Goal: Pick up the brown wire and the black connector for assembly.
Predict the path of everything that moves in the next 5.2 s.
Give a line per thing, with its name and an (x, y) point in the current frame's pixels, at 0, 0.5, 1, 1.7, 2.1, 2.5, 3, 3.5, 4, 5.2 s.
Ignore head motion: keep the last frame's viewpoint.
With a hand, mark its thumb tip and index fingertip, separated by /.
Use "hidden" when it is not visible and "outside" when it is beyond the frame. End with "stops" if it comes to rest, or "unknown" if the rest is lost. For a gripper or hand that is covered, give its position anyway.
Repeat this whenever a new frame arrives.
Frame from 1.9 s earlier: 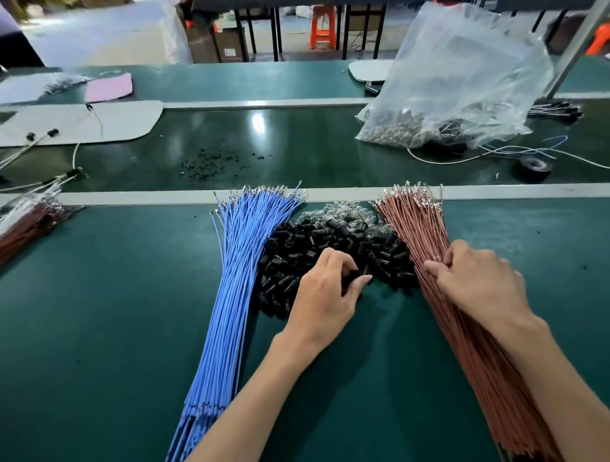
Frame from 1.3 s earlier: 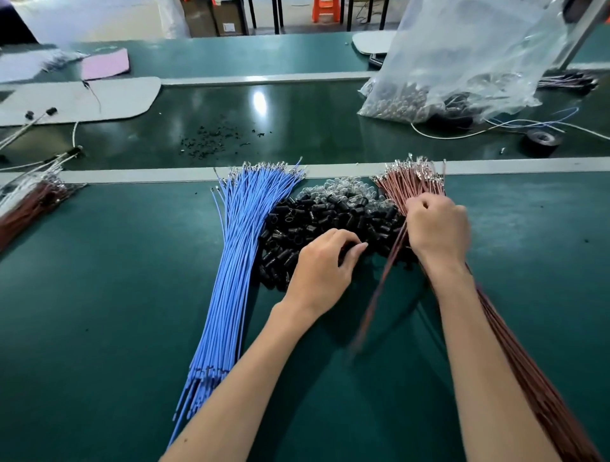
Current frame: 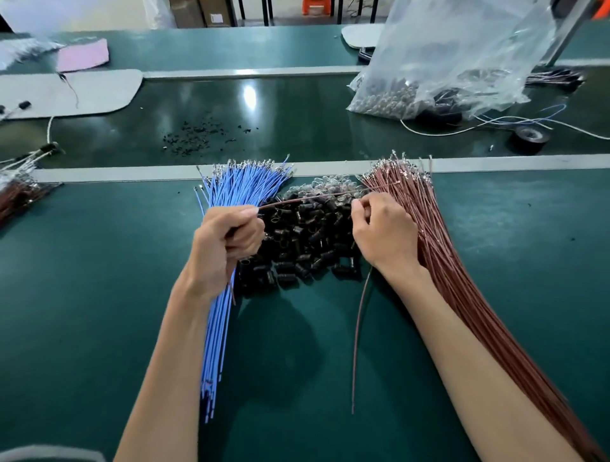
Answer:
brown wire: (267, 206) (277, 204) (347, 221) (431, 192) (444, 205) (446, 211) (440, 218) (433, 219) (397, 218) hidden
black connector sleeve: hidden (246, 229) (282, 233) (327, 238) (324, 230) (327, 234) (324, 232) (318, 234) (325, 242) hidden
left hand: (257, 215)/(230, 237) (262, 216)/(250, 238) (334, 237)/(341, 236) (333, 237)/(336, 246) (323, 237)/(330, 218) (329, 243)/(332, 224) (327, 237)/(327, 223) (325, 235)/(323, 224) (333, 241)/(333, 231) unknown
right hand: (359, 198)/(363, 207) (407, 188)/(398, 176) (347, 209)/(334, 219) (341, 211)/(334, 227) (343, 219)/(342, 223) (338, 224)/(336, 227) (341, 223)/(337, 231) (344, 222)/(340, 226) (338, 228)/(340, 234) (221, 274)/(231, 291)

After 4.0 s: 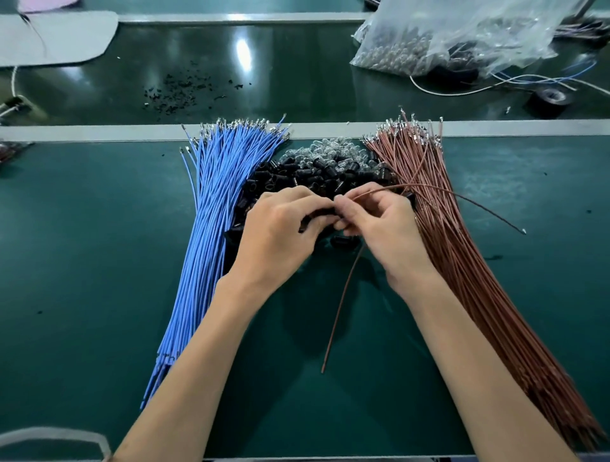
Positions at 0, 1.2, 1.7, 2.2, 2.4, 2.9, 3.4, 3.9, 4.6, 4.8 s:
brown wire: (405, 186) hidden hidden (319, 197) (311, 199) (314, 201) (307, 200) (307, 200) (313, 208) (313, 209)
black connector sleeve: (324, 211) hidden hidden (303, 198) (295, 200) (294, 204) (290, 201) (291, 200) (299, 207) (298, 207)
blue wire: hidden hidden (205, 229) (266, 19) (364, 143) (372, 175) (376, 170) (378, 176) (366, 180) (362, 182)
right hand: (338, 197)/(341, 203) (208, 245)/(221, 263) (194, 257)/(197, 252) (293, 8)/outside (342, 149)/(343, 144) (360, 176)/(357, 171) (359, 175)/(358, 168) (363, 178)/(361, 171) (336, 192)/(335, 188) (334, 192)/(333, 189)

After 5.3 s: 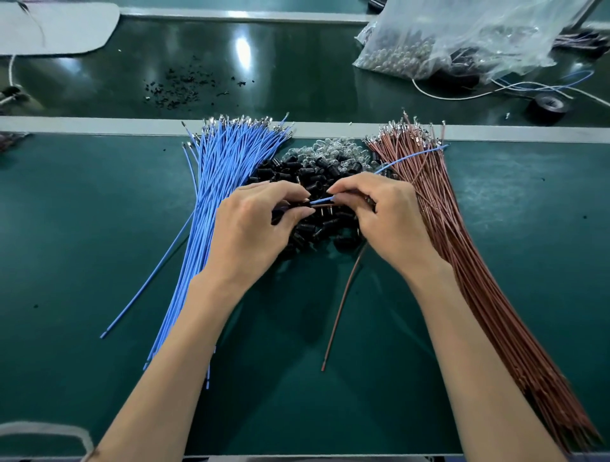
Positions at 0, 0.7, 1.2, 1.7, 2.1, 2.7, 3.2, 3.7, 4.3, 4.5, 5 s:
brown wire: (316, 207) (310, 202) (306, 208) (278, 214) (246, 247) (240, 297) (308, 303) (273, 330) (299, 331) (308, 332) (317, 329)
black connector sleeve: (301, 204) (291, 203) (293, 207) (298, 210) (299, 214) (304, 202) (315, 195) (321, 196) hidden hidden hidden
blue wire: (348, 191) (320, 193) (311, 206) (310, 212) (304, 217) (270, 229) (305, 256) (250, 291) (270, 317) (273, 329) (281, 324)
left hand: (312, 209)/(308, 194) (298, 206)/(297, 194) (302, 211)/(301, 194) (305, 214)/(308, 197) (305, 218)/(312, 199) (306, 197)/(319, 189) (313, 180)/(324, 181) (327, 194)/(332, 194) (343, 212)/(340, 202) (350, 223)/(335, 199) (353, 229)/(348, 211)
right hand: (339, 194)/(331, 184) (334, 203)/(329, 181) (338, 201)/(334, 193) (337, 203)/(330, 198) (337, 211)/(334, 207) (338, 196)/(337, 168) (290, 254)/(298, 272) (340, 184)/(340, 183) (335, 197)/(336, 196) (336, 211)/(335, 204) (351, 193)/(350, 192)

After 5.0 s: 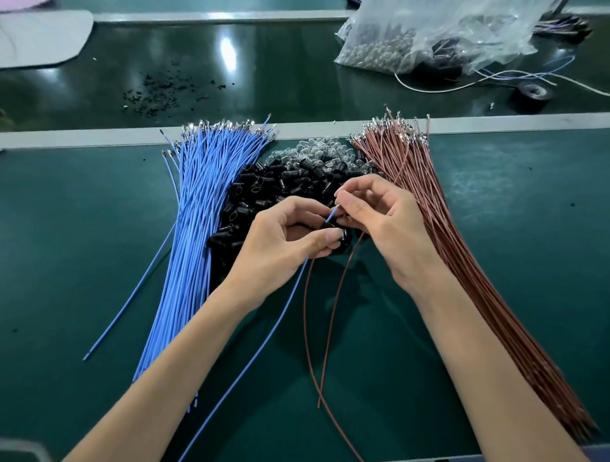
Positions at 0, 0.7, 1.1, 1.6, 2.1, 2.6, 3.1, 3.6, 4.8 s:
brown wire: (307, 338) (311, 329) (312, 329) (309, 343) (305, 340) (287, 342) (291, 342) (281, 343) (278, 341)
blue wire: (270, 335) (280, 329) (282, 329) (282, 341) (281, 337) (272, 337) (271, 337) (260, 340) (258, 339)
left hand: (339, 233)/(333, 215) (311, 207)/(311, 197) (320, 210)/(321, 200) (344, 240)/(332, 219) (338, 236)/(345, 237) (322, 213)/(333, 231) (319, 220)/(336, 225) (337, 216)/(337, 228) (332, 215)/(340, 224)
right hand: (335, 196)/(334, 195) (307, 236)/(306, 235) (309, 235)/(306, 230) (325, 219)/(325, 215) (336, 199)/(336, 204) (327, 211)/(333, 198) (333, 209)/(331, 196) (329, 216)/(330, 210) (336, 155)/(330, 156)

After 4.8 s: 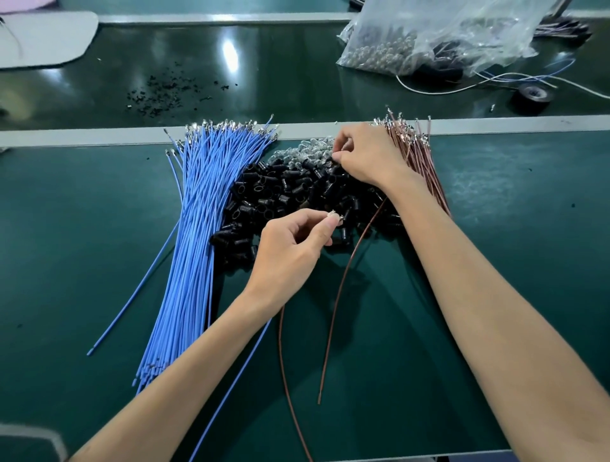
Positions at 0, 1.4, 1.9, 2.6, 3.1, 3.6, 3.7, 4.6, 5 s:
brown wire: (280, 338) (275, 336) (267, 339) (266, 338) (263, 340) (262, 342) (262, 342) (262, 338) (259, 335)
blue wire: (261, 336) (254, 331) (248, 335) (248, 333) (246, 335) (245, 337) (245, 337) (250, 332) (248, 330)
small clear bulb: (336, 155) (333, 210) (330, 215) (328, 215) (328, 216) (329, 218) (330, 218) (327, 212) (327, 213)
left hand: (335, 214)/(343, 223) (328, 216)/(331, 221) (325, 221)/(329, 226) (324, 220)/(328, 226) (324, 222)/(327, 228) (327, 224)/(328, 230) (327, 224)/(328, 231) (319, 221)/(325, 226) (318, 219)/(323, 225)
right hand: (338, 155)/(333, 156) (327, 219)/(327, 200) (325, 224)/(325, 207) (324, 220)/(323, 206) (324, 223)/(321, 206) (327, 226)/(322, 210) (329, 225)/(322, 211) (326, 212)/(326, 200) (325, 215)/(325, 201)

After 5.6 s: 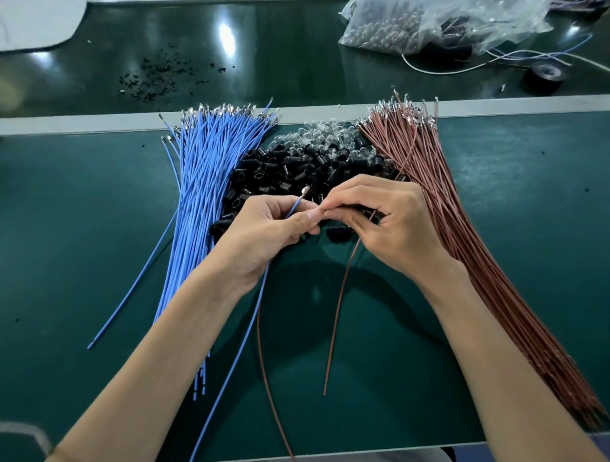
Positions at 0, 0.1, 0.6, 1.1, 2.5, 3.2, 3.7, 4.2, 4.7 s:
brown wire: (258, 326) (259, 325) (257, 324) (250, 323) (243, 326) (263, 315) (256, 319) (256, 316) (276, 322)
black connector sleeve: hidden hidden hidden hidden hidden (306, 231) (327, 220) (328, 193) (328, 193)
blue wire: (253, 322) (255, 321) (254, 316) (245, 314) (229, 315) (236, 310) (247, 315) (248, 314) (273, 322)
small clear bulb: (327, 210) (325, 209) (324, 201) (332, 200) (331, 207) (361, 196) (340, 206) (337, 180) (335, 174)
left hand: (322, 213)/(327, 221) (318, 211)/(325, 219) (314, 203)/(321, 211) (308, 178)/(306, 176) (327, 209)/(328, 223) (312, 248)/(311, 261) (333, 233)/(325, 255) (333, 203)/(339, 226) (322, 200)/(323, 213)
right hand: (327, 207)/(324, 201) (327, 203)/(323, 199) (325, 198)/(321, 184) (332, 199)/(331, 190) (326, 212)/(324, 192) (355, 201)/(355, 174) (337, 212)/(332, 188) (332, 191)/(328, 150) (321, 181)/(324, 157)

